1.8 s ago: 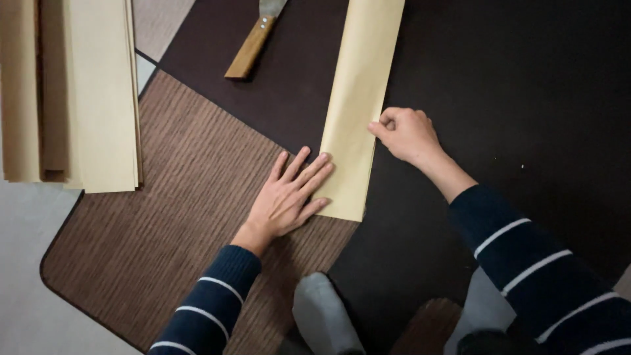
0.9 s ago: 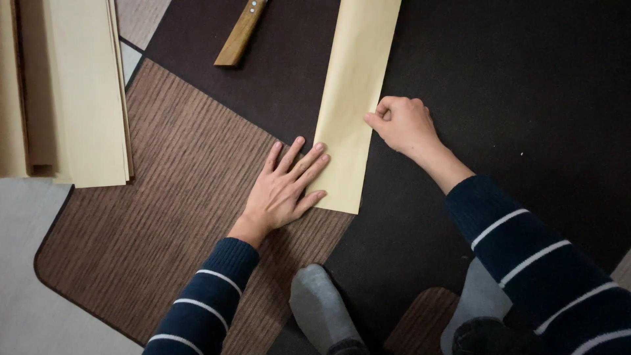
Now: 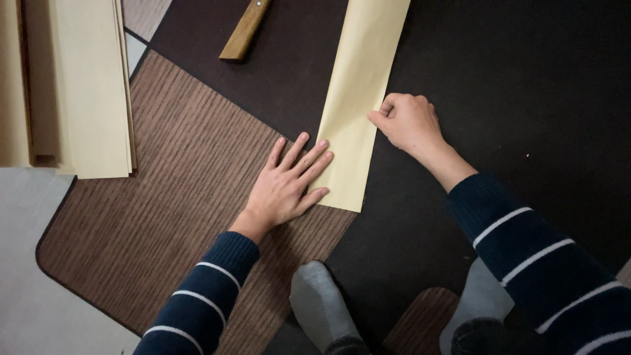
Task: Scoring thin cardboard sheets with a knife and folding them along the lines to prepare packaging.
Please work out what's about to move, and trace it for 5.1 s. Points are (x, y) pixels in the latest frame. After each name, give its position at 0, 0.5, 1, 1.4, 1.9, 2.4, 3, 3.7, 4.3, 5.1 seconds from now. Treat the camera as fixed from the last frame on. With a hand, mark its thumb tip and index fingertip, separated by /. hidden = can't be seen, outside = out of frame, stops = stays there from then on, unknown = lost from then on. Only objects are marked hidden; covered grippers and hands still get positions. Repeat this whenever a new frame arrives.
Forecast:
long folded tan cardboard strip: (358, 87) (358, 87) (364, 72) (362, 69) (361, 68) (360, 71) (357, 76) (355, 78) (357, 56) (359, 43)
left hand: (327, 191)/(332, 153) (326, 192)/(331, 154) (325, 195)/(329, 158) (323, 197)/(328, 161) (323, 197)/(329, 160) (318, 173)/(326, 141) (309, 225)/(320, 199) (313, 177)/(323, 148) (312, 181)/(322, 148) (317, 171)/(324, 144)
right hand: (375, 116)/(383, 119) (373, 117)/(382, 121) (346, 137)/(349, 135) (324, 160)/(314, 140) (326, 154)/(314, 131) (331, 128)/(320, 104) (330, 128)/(318, 105) (328, 139)/(314, 117) (334, 97)/(322, 74) (338, 72)/(325, 48)

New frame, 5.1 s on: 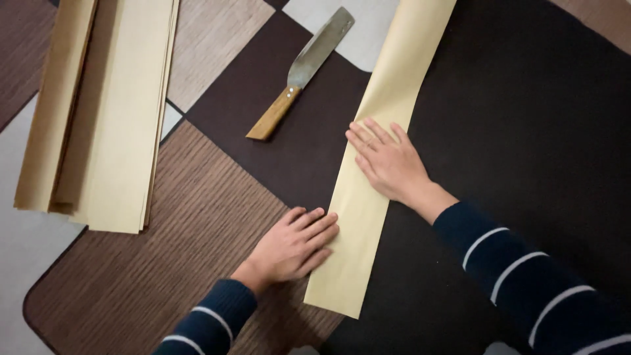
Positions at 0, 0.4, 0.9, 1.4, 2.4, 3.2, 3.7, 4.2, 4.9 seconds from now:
long folded tan cardboard strip: (381, 138) (382, 132) (384, 132) (384, 136) (386, 116) (387, 101) (387, 95) (388, 94) (387, 107)
left hand: (329, 251)/(339, 225) (343, 202)/(352, 164) (345, 207)/(354, 169) (345, 209)/(354, 170) (347, 199)/(354, 161) (345, 195)/(351, 158) (346, 198)/(353, 162) (345, 202)/(351, 166) (348, 191)/(355, 155)
right hand: (358, 158)/(348, 135) (359, 157)/(346, 136) (373, 114)/(360, 94) (362, 126)/(359, 99) (363, 83)/(377, 50) (370, 21)/outside (367, 22)/outside outside (373, 32)/(397, 4)

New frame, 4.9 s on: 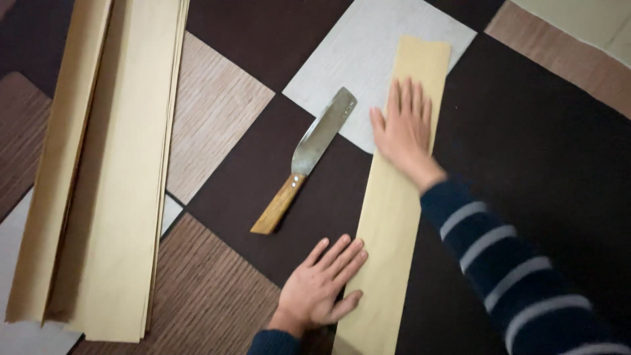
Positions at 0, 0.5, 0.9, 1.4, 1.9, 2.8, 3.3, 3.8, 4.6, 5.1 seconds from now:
long folded tan cardboard strip: (394, 192) (383, 214) (386, 213) (376, 212) (373, 233) (370, 252) (369, 253) (369, 253) (367, 255) (372, 260)
wooden-handled knife: (304, 162) (304, 162) (296, 166) (267, 286) (266, 319) outside outside outside outside outside
left hand: (358, 292)/(364, 249) (352, 292)/(358, 249) (277, 229)/(288, 189) (265, 354)/(256, 338) outside/(241, 339) outside outside outside outside outside
right hand: (374, 110)/(397, 81) (364, 308)/(369, 268) (367, 303)/(370, 268) (361, 267)/(367, 235) (355, 351)/(351, 316) (356, 346)/(354, 323) (356, 347)/(353, 323) (356, 347)/(353, 322) (356, 343)/(354, 323) (348, 338)/(335, 302)

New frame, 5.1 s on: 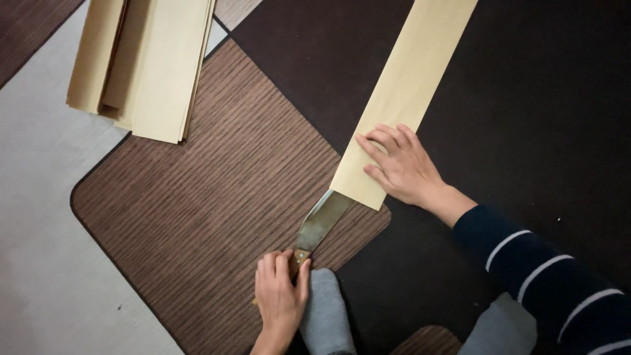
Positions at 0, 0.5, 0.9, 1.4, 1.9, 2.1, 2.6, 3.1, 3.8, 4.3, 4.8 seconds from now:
long folded tan cardboard strip: (404, 91) (404, 92) (403, 92) (403, 92) (404, 90) (405, 90) (406, 89) (407, 90) (411, 88) (414, 83) (419, 75)
wooden-handled knife: (311, 237) (313, 233) (304, 242) (303, 242) (299, 244) (308, 228) (309, 227) (310, 224) (313, 210) (322, 183) (331, 157)
left hand: (307, 262)/(292, 253) (311, 258)/(296, 245) (301, 269)/(285, 257) (299, 270)/(284, 256) (295, 273)/(279, 260) (305, 253)/(290, 242) (306, 252)/(292, 241) (306, 250)/(292, 238) (309, 236)/(295, 223) (318, 208)/(305, 195) (327, 182)/(314, 160)
right hand: (366, 166)/(359, 133) (364, 171)/(370, 127) stops

